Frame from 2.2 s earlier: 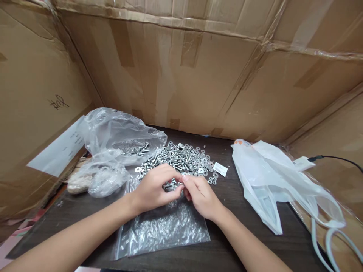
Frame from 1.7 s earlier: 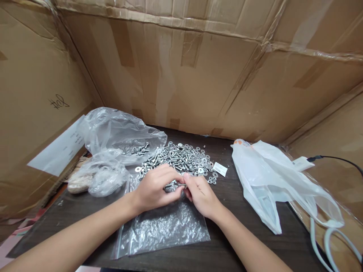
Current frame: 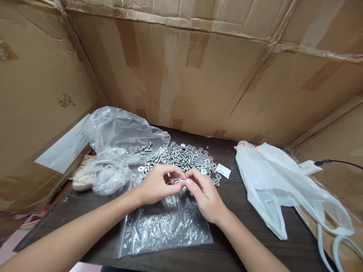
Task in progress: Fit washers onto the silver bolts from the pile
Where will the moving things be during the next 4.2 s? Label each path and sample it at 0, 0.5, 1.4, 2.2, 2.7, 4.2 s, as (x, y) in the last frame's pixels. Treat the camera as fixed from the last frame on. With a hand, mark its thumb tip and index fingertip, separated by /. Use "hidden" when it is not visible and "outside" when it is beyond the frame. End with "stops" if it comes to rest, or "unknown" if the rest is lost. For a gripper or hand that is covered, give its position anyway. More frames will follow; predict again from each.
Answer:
right hand: (184, 178)/(185, 187) (185, 179)/(186, 188) (186, 174)/(191, 197) (186, 176)/(191, 193) (187, 175)/(192, 196) (187, 174)/(191, 193)

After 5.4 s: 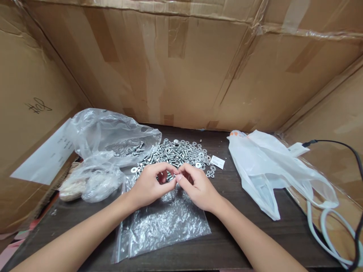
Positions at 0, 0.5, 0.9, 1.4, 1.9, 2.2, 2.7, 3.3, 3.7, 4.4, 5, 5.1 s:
right hand: (177, 177)/(178, 180) (178, 174)/(181, 183) (178, 172)/(182, 186) (177, 177)/(179, 181) (177, 176)/(180, 185) (180, 170)/(186, 190) (177, 173)/(183, 189) (177, 173)/(185, 190) (176, 177)/(182, 190) (177, 173)/(183, 188) (176, 178)/(180, 181) (177, 174)/(184, 187)

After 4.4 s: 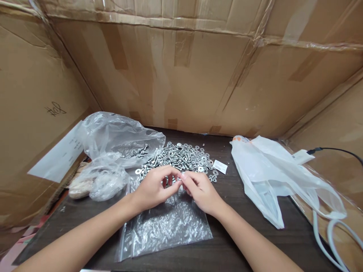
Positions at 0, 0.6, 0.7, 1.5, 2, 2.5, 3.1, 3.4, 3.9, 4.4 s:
silver bolt: (180, 180) (180, 182) (180, 183) (178, 180) (180, 183) (179, 180) (180, 179) (180, 180) (181, 184) (181, 188)
right hand: (180, 176)/(185, 191) (178, 180)/(183, 184) (180, 177)/(186, 190) (179, 176)/(183, 190) (181, 174)/(186, 193) (181, 175)/(184, 190) (179, 177)/(184, 185) (180, 174)/(185, 191) (181, 172)/(190, 195) (181, 174)/(188, 195)

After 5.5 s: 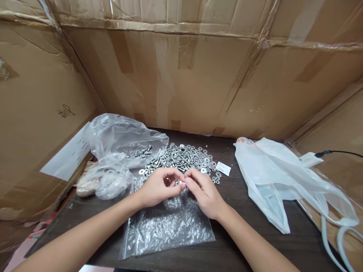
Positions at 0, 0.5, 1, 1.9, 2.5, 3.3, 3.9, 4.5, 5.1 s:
right hand: (184, 177)/(188, 188) (183, 179)/(186, 188) (182, 177)/(189, 192) (183, 177)/(190, 192) (184, 172)/(189, 195) (186, 177)/(191, 193) (185, 174)/(192, 197) (184, 177)/(186, 188) (184, 176)/(189, 191)

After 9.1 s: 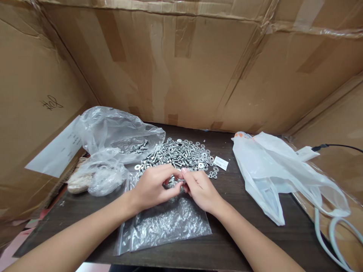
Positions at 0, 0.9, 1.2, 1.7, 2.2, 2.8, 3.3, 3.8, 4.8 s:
right hand: (182, 168)/(187, 191) (180, 169)/(186, 191) (179, 172)/(182, 181) (179, 174)/(182, 181) (179, 172)/(183, 185) (182, 168)/(188, 191) (181, 168)/(186, 191) (181, 171)/(185, 188) (178, 175)/(180, 180)

